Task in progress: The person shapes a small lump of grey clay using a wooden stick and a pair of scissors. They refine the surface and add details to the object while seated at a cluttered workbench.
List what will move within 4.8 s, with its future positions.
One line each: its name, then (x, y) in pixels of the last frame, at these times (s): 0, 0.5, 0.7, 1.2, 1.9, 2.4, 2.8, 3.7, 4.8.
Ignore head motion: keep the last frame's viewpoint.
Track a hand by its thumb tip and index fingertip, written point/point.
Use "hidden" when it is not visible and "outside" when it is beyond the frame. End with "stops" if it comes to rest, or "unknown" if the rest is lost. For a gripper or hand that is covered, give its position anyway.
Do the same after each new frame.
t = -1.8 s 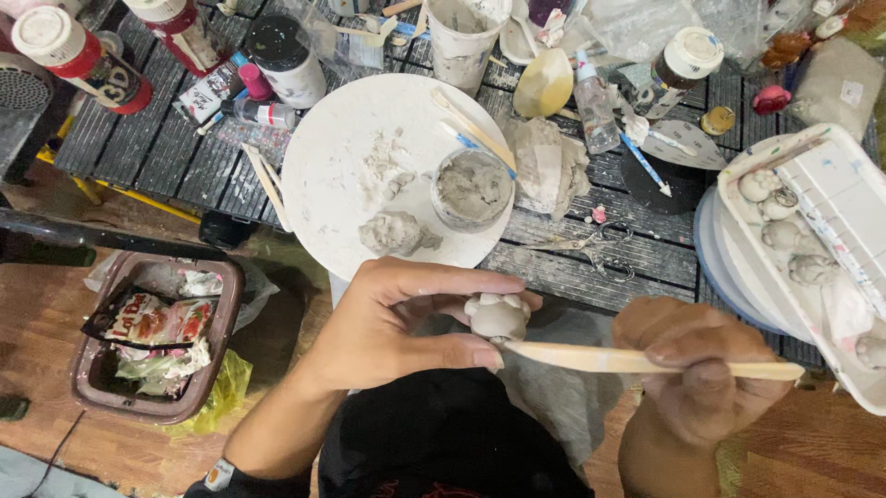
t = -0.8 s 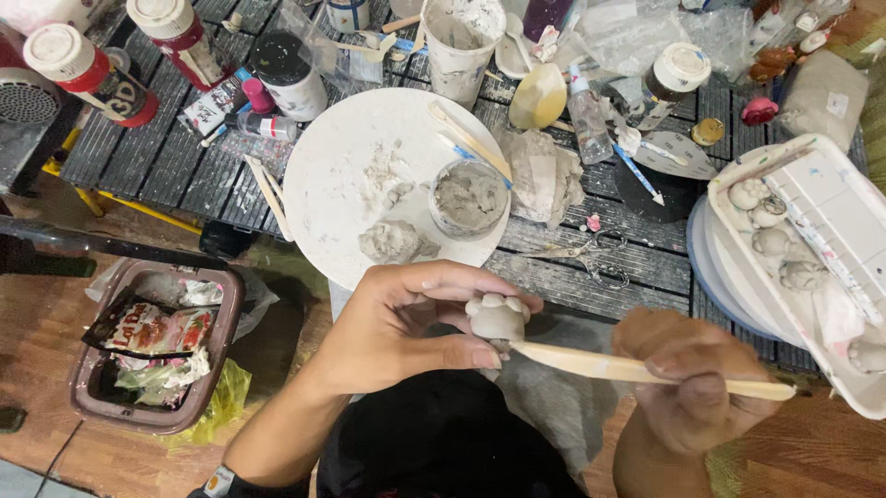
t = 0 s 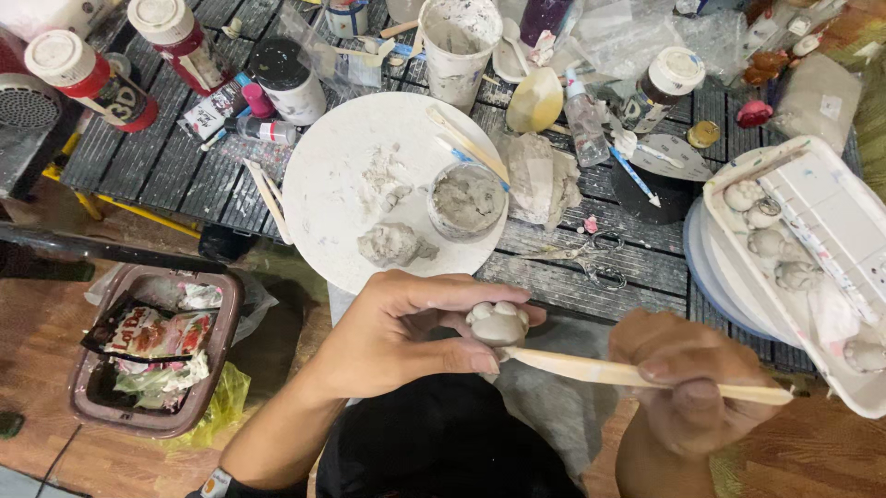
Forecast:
small grey clay figure: (497, 325) (501, 325) (500, 323) (500, 311) (510, 316) (505, 304) (502, 292) (505, 290) (506, 301)
wooden sculpting knife: (647, 378) (650, 382) (653, 379) (634, 379) (631, 396) (633, 381) (640, 363) (631, 343) (637, 345)
left hand: (491, 363)/(520, 296) (491, 357)/(520, 297) (490, 351)/(519, 294) (494, 340)/(520, 283) (501, 345)/(523, 278) (498, 332)/(516, 272) (491, 313)/(505, 254) (491, 320)/(504, 261) (493, 332)/(513, 276)
right hand: (702, 394)/(653, 372) (701, 408)/(655, 375) (710, 403)/(657, 372) (679, 407)/(649, 374) (652, 441)/(641, 397) (672, 401)/(646, 369) (647, 371)/(639, 354) (671, 351)/(637, 332) (683, 345)/(639, 335)

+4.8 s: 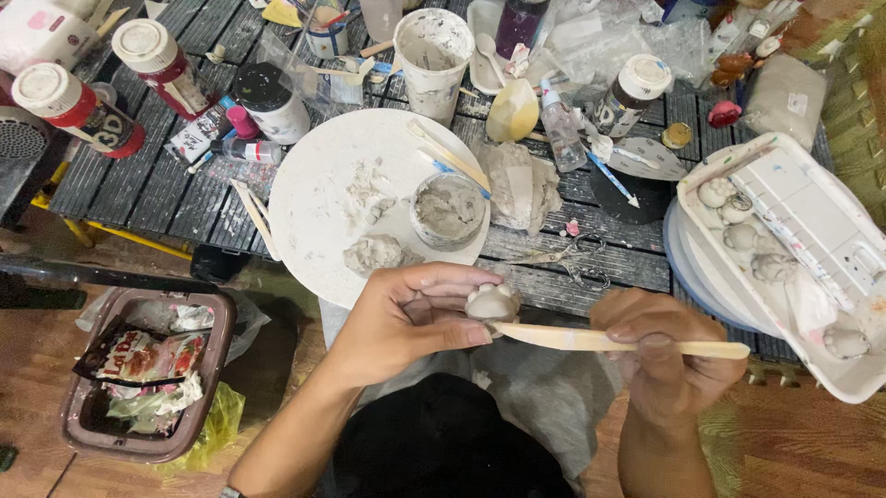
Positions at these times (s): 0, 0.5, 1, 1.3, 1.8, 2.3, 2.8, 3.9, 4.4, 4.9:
small grey clay figure: (491, 306) (492, 302) (486, 299) (482, 293) (484, 295) (488, 310) (492, 329) (502, 353) (498, 347) (497, 345)
wooden sculpting knife: (620, 342) (624, 344) (624, 333) (576, 359) (626, 377) (636, 309) (622, 298) (597, 285) (593, 280) (601, 291)
left hand: (480, 337)/(498, 280) (478, 327)/(491, 275) (476, 325)/(480, 275) (471, 312)/(476, 265) (465, 299)/(488, 271) (470, 296)/(501, 289) (479, 328)/(508, 299) (484, 343)/(525, 325) (488, 326)/(517, 333) (488, 326)/(514, 332)
right hand: (663, 339)/(623, 333) (666, 349)/(633, 336) (666, 348)/(626, 329) (569, 383)/(579, 370) (647, 417)/(641, 392) (666, 288)/(635, 306) (647, 273)/(620, 290) (614, 245)/(599, 269) (601, 253)/(586, 271) (605, 267)/(592, 277)

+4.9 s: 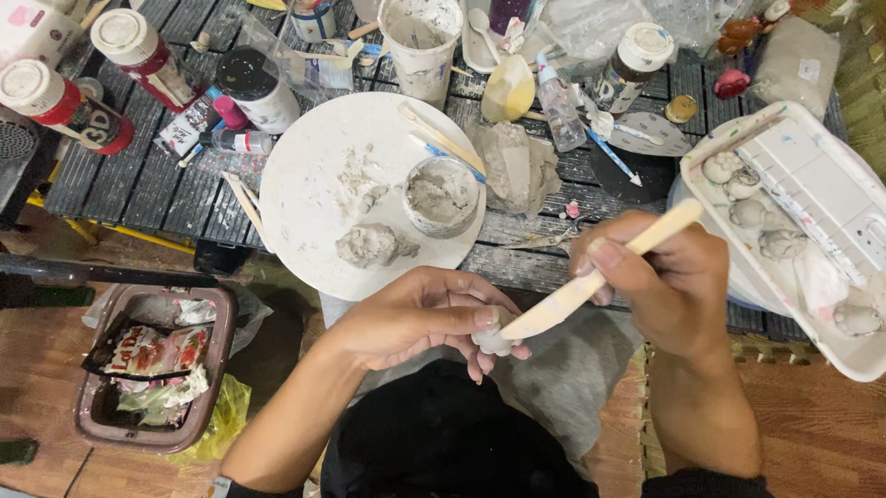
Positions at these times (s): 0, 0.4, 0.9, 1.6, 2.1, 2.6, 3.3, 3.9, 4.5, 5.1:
small grey clay figure: (496, 332) (498, 335) (504, 338) (504, 363) (488, 296) (492, 300) (493, 292) (492, 309) (495, 320) (491, 317)
wooden sculpting knife: (601, 274) (612, 289) (618, 263) (572, 268) (607, 349) (606, 354) (611, 355) (622, 355) (614, 365) (621, 376)
left hand: (485, 313)/(513, 318) (488, 316)/(519, 319) (486, 317)/(526, 322) (493, 347)/(532, 340) (473, 321)/(494, 264) (478, 323)/(498, 275) (480, 311)/(501, 260) (496, 343)/(489, 281) (500, 362)/(490, 295) (496, 356)/(494, 293)
right hand: (604, 249)/(591, 260) (614, 264)/(599, 276) (633, 235)/(611, 259) (576, 237)/(564, 250) (638, 359)/(626, 345) (637, 364)/(616, 343) (629, 378)/(617, 360) (660, 368)/(633, 351) (646, 379)/(619, 363) (659, 400)/(631, 374)

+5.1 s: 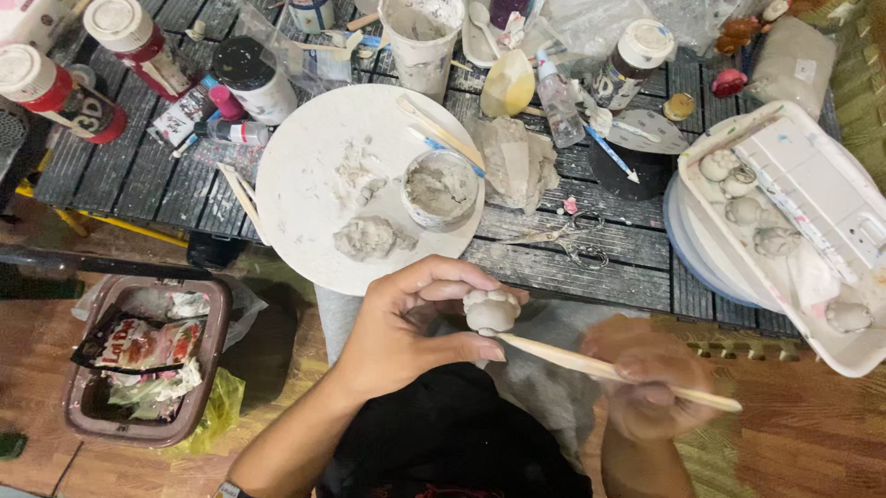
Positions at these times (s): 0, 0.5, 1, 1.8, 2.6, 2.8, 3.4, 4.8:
small grey clay figure: (490, 311) (493, 313) (496, 316) (493, 315) (498, 316) (495, 314) (484, 279) (488, 296)
wooden sculpting knife: (617, 372) (619, 362) (616, 359) (619, 361) (623, 372) (611, 365) (630, 337) (612, 322)
left hand: (494, 351)/(493, 288) (496, 356)/(504, 290) (500, 360)/(512, 290) (498, 360)/(512, 282) (491, 351)/(497, 289) (488, 353)/(496, 293) (493, 314)/(494, 249) (497, 337)/(503, 274)
right hand: (655, 396)/(628, 370) (655, 378)/(625, 352) (654, 372)/(622, 353) (655, 370)/(624, 352) (654, 402)/(621, 371) (646, 388)/(618, 357) (653, 349)/(635, 338) (645, 334)/(618, 318)

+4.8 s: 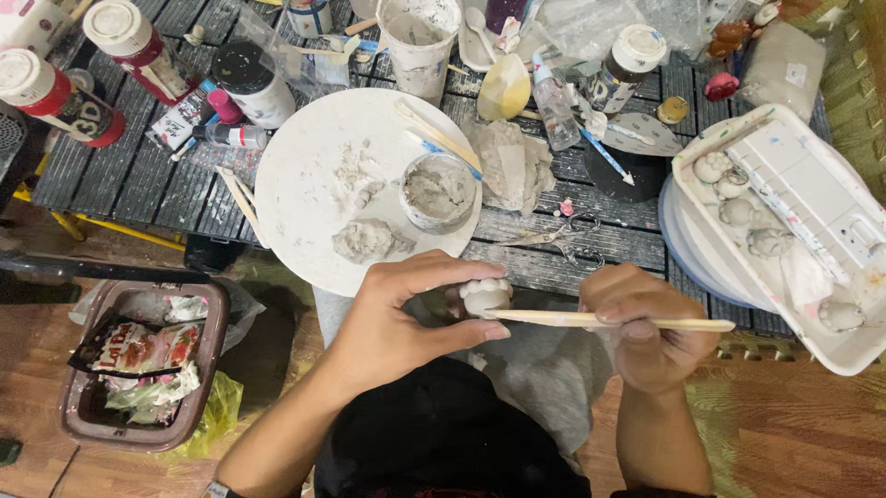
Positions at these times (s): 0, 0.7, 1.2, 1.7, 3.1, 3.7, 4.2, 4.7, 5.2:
small grey clay figure: (485, 296) (480, 299) (483, 308) (484, 304) (480, 306) (473, 293) (471, 279) stops
wooden sculpting knife: (608, 321) (613, 377) (602, 327) (589, 312) (601, 319) (605, 299) (585, 289) (588, 286) (595, 287)
left hand: (494, 337)/(499, 274) (484, 339)/(482, 273) (491, 351)/(486, 287) (488, 344)/(474, 286) (496, 347)/(496, 283) (484, 330)/(481, 270) (488, 319)/(476, 257) stops
right hand: (640, 332)/(613, 317) (622, 398)/(611, 377) (642, 320)/(617, 317) (631, 297)/(603, 303) (638, 307)/(612, 313) (642, 289)/(619, 291) (626, 277)/(599, 278) (624, 271)/(598, 278) (629, 273)/(605, 279)

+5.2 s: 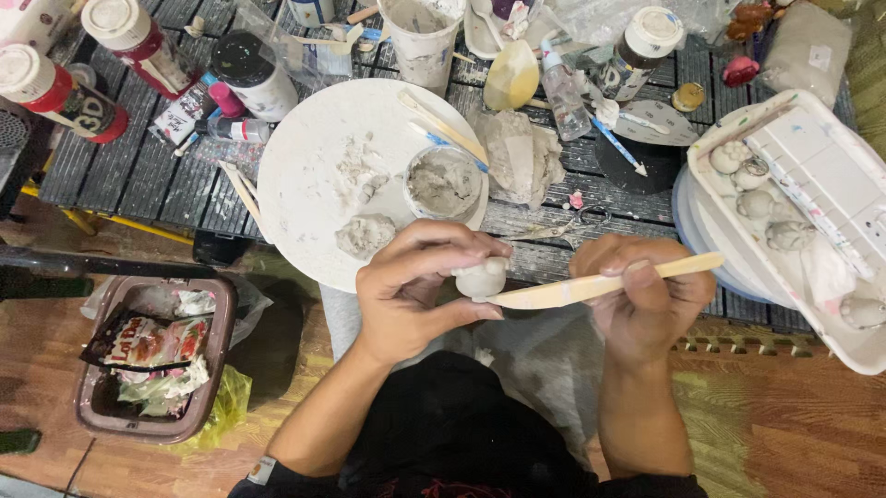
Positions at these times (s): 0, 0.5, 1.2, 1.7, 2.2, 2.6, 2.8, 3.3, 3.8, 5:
small grey clay figure: (480, 278) (479, 284) (466, 298) (467, 261) (484, 279) (484, 288) (483, 285) (488, 293) (501, 336) (509, 335)
wooden sculpting knife: (605, 284) (596, 282) (580, 297) (635, 275) (643, 325) (662, 320) (646, 348) (656, 332) (659, 293) (667, 330)
left hand: (495, 319)/(478, 257) (489, 322)/(459, 275) (490, 338)/(448, 278) (438, 248)/(477, 223) (460, 268)/(506, 237) (464, 272)/(495, 252) (469, 274)/(493, 252) (473, 277)/(497, 261) (496, 309)/(536, 307) (490, 316)/(541, 294)
right hand: (641, 269)/(616, 274) (634, 264)/(606, 277) (624, 278)/(595, 285) (671, 282)/(648, 273) (653, 317)/(642, 305) (677, 323)/(657, 312) (654, 342)/(642, 329) (662, 321)/(649, 309) (665, 269)/(643, 273) (691, 324)/(657, 316)

